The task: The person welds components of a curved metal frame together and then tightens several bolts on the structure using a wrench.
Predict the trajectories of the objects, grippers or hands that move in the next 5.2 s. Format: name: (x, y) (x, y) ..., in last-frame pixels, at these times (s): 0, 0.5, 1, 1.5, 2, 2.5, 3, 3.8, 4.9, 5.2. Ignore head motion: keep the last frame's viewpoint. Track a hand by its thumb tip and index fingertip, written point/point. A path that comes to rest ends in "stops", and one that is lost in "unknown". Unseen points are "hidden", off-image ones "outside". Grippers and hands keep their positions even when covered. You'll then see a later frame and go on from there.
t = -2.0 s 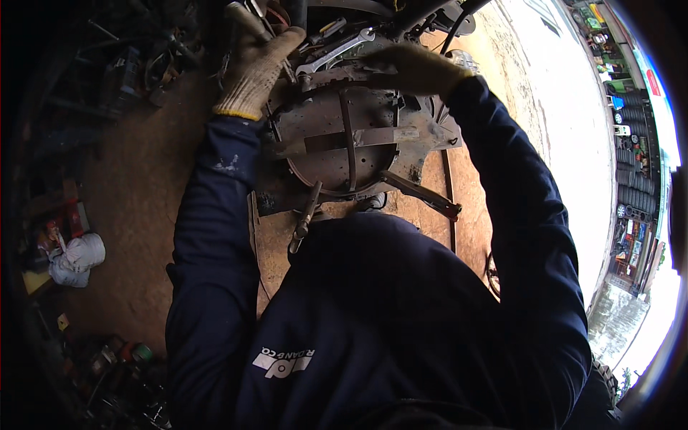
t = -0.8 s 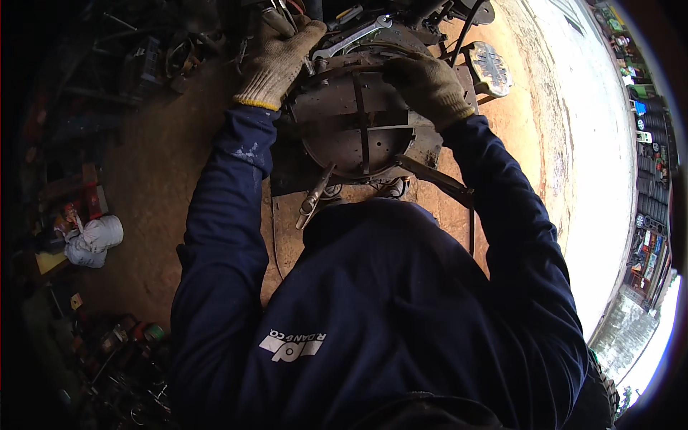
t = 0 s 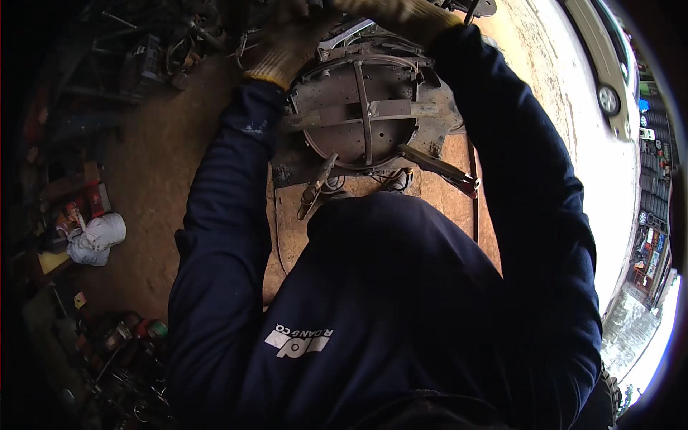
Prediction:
metal locking pliers: hidden hidden hidden (409, 17) (424, 31) (422, 33) (435, 36) (463, 57) (449, 129) (456, 131)
curved steel rod: (358, 58) (358, 58) (358, 58) (379, 59) (392, 59) (385, 60) (393, 61) (404, 63) stops
left hand: (328, 20)/(324, 14) (325, 44)/(319, 30) (341, 25)/(336, 20) (373, 44)/(363, 43) (391, 56)/(374, 68) (378, 60)/(359, 67) (384, 63)/(380, 54) (388, 62)/(385, 56) stops
right hand: (333, 12)/outside (274, 26)/outside (291, 9)/outside outside (418, 1)/outside (408, 2)/outside (415, 1)/outside (440, 64)/(444, 51) (444, 115)/(456, 111) (450, 104)/(455, 91)

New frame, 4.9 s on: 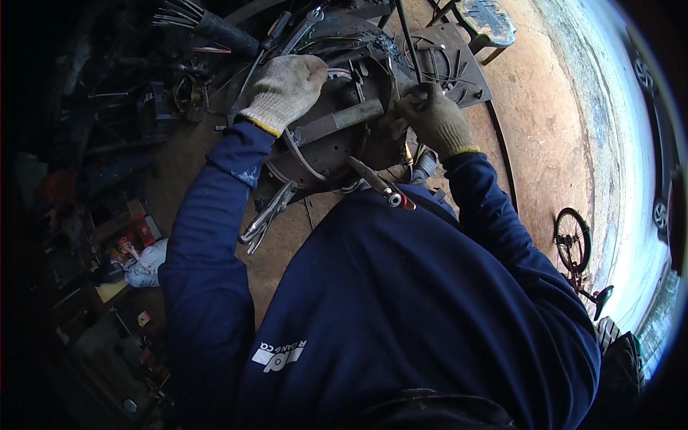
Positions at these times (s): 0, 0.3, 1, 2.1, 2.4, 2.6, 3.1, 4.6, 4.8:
curved steel rod: (335, 71) (332, 72) (333, 73) (327, 77) (321, 76) (300, 79) stops
left hand: (321, 73)/(318, 68) (320, 74)/(317, 68) (320, 76)/(319, 67) (330, 74)/(317, 79) (317, 69)/(310, 76) (271, 81)/(277, 81) (276, 87)/(279, 86) (290, 80)/(290, 88) (289, 80)/(289, 83)
right hand: (401, 103)/(423, 90) (397, 91)/(404, 72) (348, 80)/(348, 72) (338, 81)/(335, 70) (335, 80)/(336, 71) (339, 86)/(336, 74) (330, 83)/(343, 75) (325, 77)/(338, 69) (338, 65)/(312, 69)

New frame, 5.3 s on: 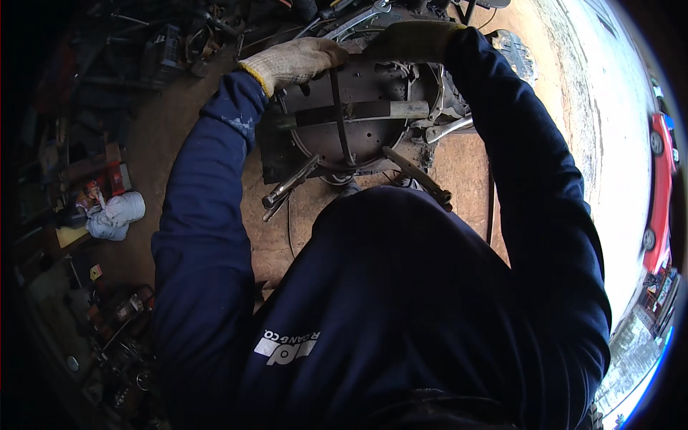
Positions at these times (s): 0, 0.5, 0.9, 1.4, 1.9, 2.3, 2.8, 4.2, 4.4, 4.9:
curved steel rod: (356, 57) (348, 56) (360, 61) (334, 66) (347, 57) (334, 60) (335, 58) (337, 61) hidden hidden
left hand: (337, 61)/(339, 60) (335, 61)/(331, 61) (337, 59)/(331, 68) (331, 61)/(332, 58) (342, 58)/(341, 58) (281, 51)/(294, 57) (283, 73)/(301, 64) (302, 67)/(322, 65) (288, 46)/(305, 45) (311, 33)/(328, 40)
right hand: (377, 54)/(356, 54) (368, 33)/(362, 26) (486, 115)/(504, 114) (344, 58)/(342, 58) (346, 50)/(351, 65) (361, 58)/(347, 58) (363, 61)/(348, 61) (350, 53)/(339, 53) (347, 51)/(335, 50) (353, 46)/(341, 46)

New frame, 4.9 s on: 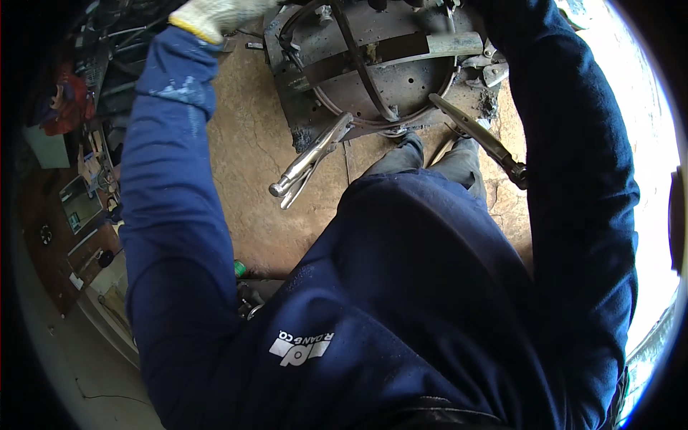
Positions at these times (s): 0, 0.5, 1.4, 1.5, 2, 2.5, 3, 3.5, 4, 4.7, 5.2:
metal locking pliers: (497, 73) (497, 73) (497, 73) (497, 73) (539, 75) outside outside outside outside outside outside
left hand: outside outside outside/(349, 6) outside/(348, 5) outside/(352, 5) outside/(355, 2) outside/(359, 3) outside/(354, 7) outside/(356, 3) outside/(357, 0) outside/(362, 0)
right hand: outside outside (563, 34)/(563, 37) (535, 48)/(540, 59) (567, 40)/(553, 34) unknown

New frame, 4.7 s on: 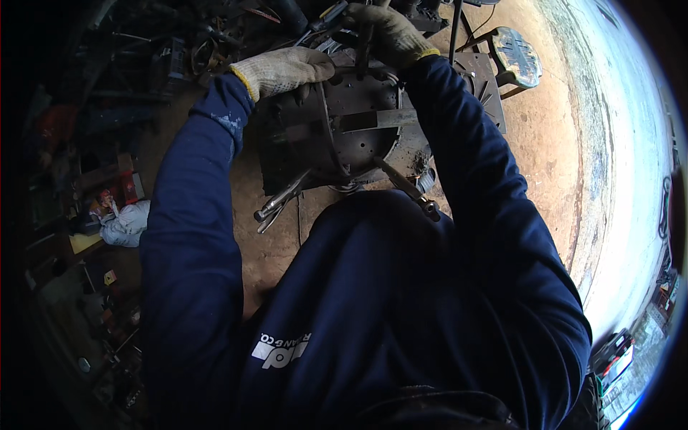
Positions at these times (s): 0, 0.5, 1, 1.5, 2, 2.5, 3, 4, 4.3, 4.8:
metal locking pliers: (364, 45) (361, 50) (358, 47) (360, 36) (364, 23) (331, 17) (301, 14) (283, 51) (284, 53) (294, 54)
left hand: (336, 71)/(331, 75) (336, 71)/(335, 76) (355, 75)/(349, 76) (360, 59)/(357, 59) (371, 51)/(353, 54) (368, 39)/(374, 17) (293, 46)/(293, 38) (290, 71)/(278, 56) (285, 74)/(280, 53) (284, 73)/(288, 52)
right hand: outside/(340, 9) (346, 7)/(335, 11) (345, 27)/(333, 18) (340, 43)/(329, 25) outside/(330, 3) outside (386, 36)/(395, 25) (380, 40)/(385, 35) (396, 32)/(396, 31) (385, 16)/(392, 12)

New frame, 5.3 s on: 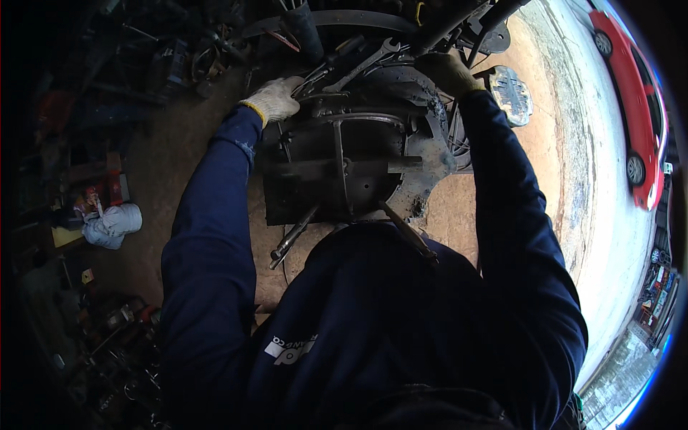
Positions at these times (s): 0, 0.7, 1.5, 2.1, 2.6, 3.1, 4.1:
metal locking pliers: (310, 82) hidden hidden hidden hidden hidden (395, 78)
silver open-end wrench: (362, 66) (360, 62) (361, 56) (361, 56) (353, 60) (330, 82) hidden
left hand: (287, 106)/(297, 83) (348, 75)/(338, 65) (352, 73)/(345, 70) (355, 69)/(345, 59) (346, 52)/(341, 47) (378, 50)/(376, 23) (383, 86)/(391, 56)
right hand: (413, 66)/(410, 62) (403, 79)/(402, 74) (391, 77)/(398, 76) (398, 74)/(399, 68) (412, 81)/(408, 74) (424, 19)/outside outside

